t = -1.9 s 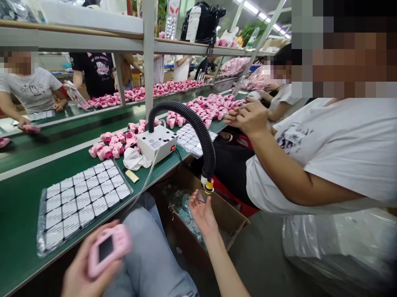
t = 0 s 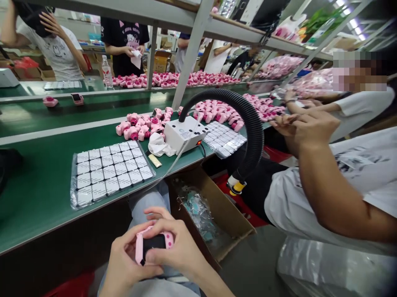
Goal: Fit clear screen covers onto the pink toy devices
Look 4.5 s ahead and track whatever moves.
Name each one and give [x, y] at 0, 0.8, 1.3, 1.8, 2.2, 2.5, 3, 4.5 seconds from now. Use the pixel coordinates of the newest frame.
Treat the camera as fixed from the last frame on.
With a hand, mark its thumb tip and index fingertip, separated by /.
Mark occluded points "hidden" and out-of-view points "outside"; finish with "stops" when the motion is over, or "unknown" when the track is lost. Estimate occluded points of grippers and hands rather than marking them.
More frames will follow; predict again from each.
pink toy camera: [154, 246] [125, 226] [141, 236] [119, 190] [106, 161] [99, 147] [112, 135] [137, 120]
clear black-edged screen cover: [154, 247] [118, 230] hidden hidden hidden [99, 142] hidden hidden
white wiping cloth: [159, 145] [153, 171] [155, 238] [145, 234] [161, 166] [169, 153] stops
left hand: [164, 266]/[152, 225] [131, 233]/[114, 213] [158, 241]/[148, 219] unknown
right hand: [142, 272]/[144, 242] [154, 158]/[153, 162] [153, 231]/[149, 216] [139, 249]/[139, 226] [162, 162]/[155, 159] [158, 146]/[155, 135] [130, 135]/[130, 132] [167, 111]/[172, 108]

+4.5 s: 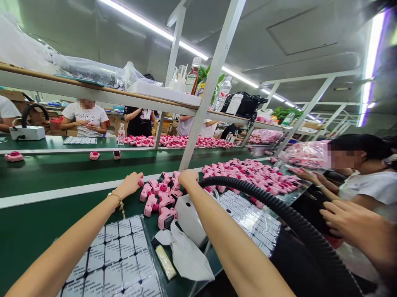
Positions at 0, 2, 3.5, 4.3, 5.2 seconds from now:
pink toy camera: [140, 181] [108, 201] stops
left hand: [146, 182]/[144, 177] outside outside unknown
right hand: [174, 180]/[179, 176] outside outside unknown

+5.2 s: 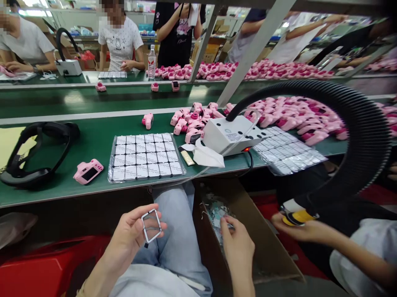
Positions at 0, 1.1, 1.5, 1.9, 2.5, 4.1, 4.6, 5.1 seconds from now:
pink toy camera: [89, 172] [89, 172] [89, 172] [89, 172] [89, 172] [89, 172] [147, 186] [210, 202]
clear black-edged screen cover: [151, 225] [161, 245] [163, 246] [166, 239] [165, 229] [192, 226] [264, 231] [261, 212]
white adhesive backing strip: [146, 229] [157, 245] [157, 246] [171, 246] [169, 235] hidden hidden hidden
left hand: [144, 215]/[156, 204] [161, 231]/[174, 237] [159, 235]/[171, 230] [176, 243]/[170, 227] [162, 216]/[163, 218] [143, 220]/[137, 205] unknown
right hand: [218, 210]/[219, 219] [171, 225]/[166, 232] [176, 224]/[171, 231] [227, 241]/[220, 263] [216, 220]/[210, 218] [203, 230]/[189, 211] [276, 227]/[265, 221] [268, 210]/[261, 205]

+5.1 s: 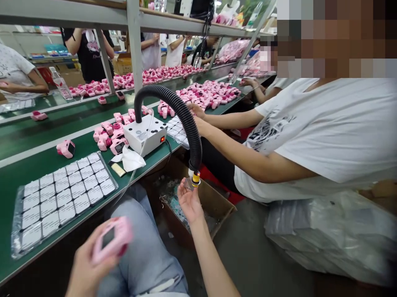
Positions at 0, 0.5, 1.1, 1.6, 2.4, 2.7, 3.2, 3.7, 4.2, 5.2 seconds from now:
white wiping cloth: [131, 159] [131, 159] [131, 159] [131, 159] [131, 159] [131, 159] [131, 159] [131, 159] [131, 159] [59, 264]
pink toy camera: [144, 203] [193, 185] [146, 249] [112, 273] [96, 282] [100, 280] [106, 282] [108, 284] [102, 276] [59, 275]
clear black-edged screen cover: [189, 184] [229, 250] [145, 251] [108, 276] [92, 285] [97, 288] [100, 287] [103, 287] [104, 277] [60, 275]
right hand: [192, 180]/[187, 179] [232, 245]/[221, 241] [142, 262]/[140, 242] [100, 295]/[104, 263] [102, 290]/[100, 269] [108, 293]/[105, 269] [111, 292]/[108, 270] [113, 292]/[110, 271] [114, 280]/[105, 271] [64, 250]/[71, 263]

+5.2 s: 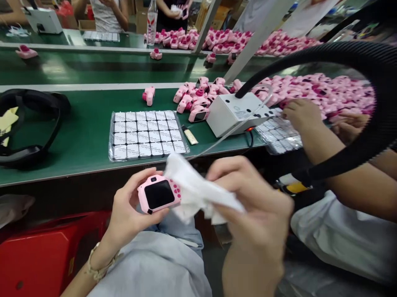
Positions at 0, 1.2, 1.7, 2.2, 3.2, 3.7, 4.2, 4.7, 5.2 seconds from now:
pink toy camera: [149, 96] [149, 96] [149, 96] [149, 96] [149, 96] [149, 96] [149, 96] [168, 106] [172, 105]
white wiping cloth: [197, 191] [172, 216] [171, 206] [186, 145] [215, 124] stops
pink toy camera: [159, 194] [161, 220] [153, 212] [143, 169] [153, 85] [156, 86] [175, 92] hidden hidden
clear black-edged screen cover: [159, 194] hidden [155, 212] [144, 168] hidden hidden hidden hidden hidden
pink toy camera: hidden hidden hidden hidden [183, 96] [196, 70] [214, 92] [183, 93] hidden
left hand: [169, 208]/[156, 173] [163, 218]/[169, 204] [155, 215]/[155, 192] [146, 175]/[145, 152] [157, 84]/[160, 76] [157, 83]/[154, 80] [172, 85]/[170, 83] [180, 87]/[180, 80] [181, 88]/[179, 85]
right hand: [201, 183]/[206, 196] [149, 230]/[161, 192] [157, 200]/[153, 191] [175, 137]/[169, 144] [177, 93]/[180, 86] [192, 84]/[197, 65] [208, 105]/[215, 87] [177, 93]/[178, 88] [185, 102]/[187, 100]

